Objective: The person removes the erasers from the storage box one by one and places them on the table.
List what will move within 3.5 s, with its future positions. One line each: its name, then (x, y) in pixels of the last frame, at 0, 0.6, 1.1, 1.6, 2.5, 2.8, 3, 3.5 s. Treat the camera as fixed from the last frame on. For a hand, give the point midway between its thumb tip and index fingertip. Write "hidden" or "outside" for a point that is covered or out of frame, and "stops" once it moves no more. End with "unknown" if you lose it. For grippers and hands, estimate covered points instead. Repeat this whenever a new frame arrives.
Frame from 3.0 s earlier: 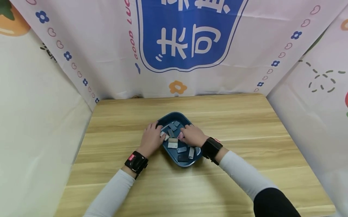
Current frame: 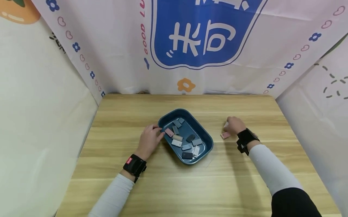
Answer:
black oval eraser: (190, 138) hidden hidden (215, 119) (221, 130) stops

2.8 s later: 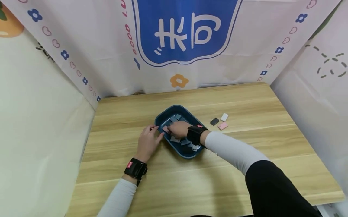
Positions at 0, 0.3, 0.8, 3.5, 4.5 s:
right hand: (166, 134) (168, 132) (207, 114) (214, 106) (160, 127)

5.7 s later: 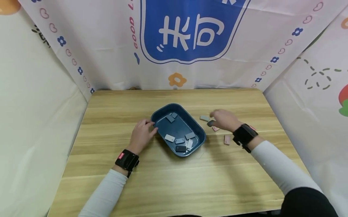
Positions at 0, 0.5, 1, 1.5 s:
white rectangular eraser: (170, 138) (177, 129) (184, 120) (235, 134)
right hand: (205, 122) (163, 138) (180, 123) (230, 135)

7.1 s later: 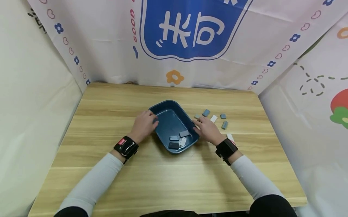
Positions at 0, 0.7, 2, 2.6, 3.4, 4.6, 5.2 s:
gray-blue eraser: (184, 133) (184, 133) (184, 133) (157, 128) (118, 121) stops
white sleeved eraser: (183, 142) (183, 142) (183, 142) (183, 142) (183, 142) hidden (138, 123)
left hand: (154, 122) (174, 138) (150, 114) (184, 135) (113, 123) (182, 142) (134, 121)

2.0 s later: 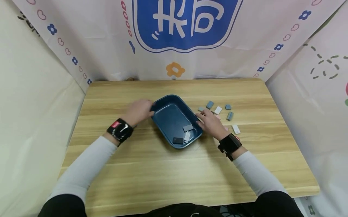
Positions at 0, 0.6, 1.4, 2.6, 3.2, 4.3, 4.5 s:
gray-blue eraser: (188, 128) (159, 124) (119, 120) (117, 122) stops
white sleeved eraser: (187, 137) (187, 137) (187, 137) hidden (140, 121) stops
left hand: (150, 111) (186, 130) (115, 121) (185, 137) (135, 119) (179, 141) (178, 139)

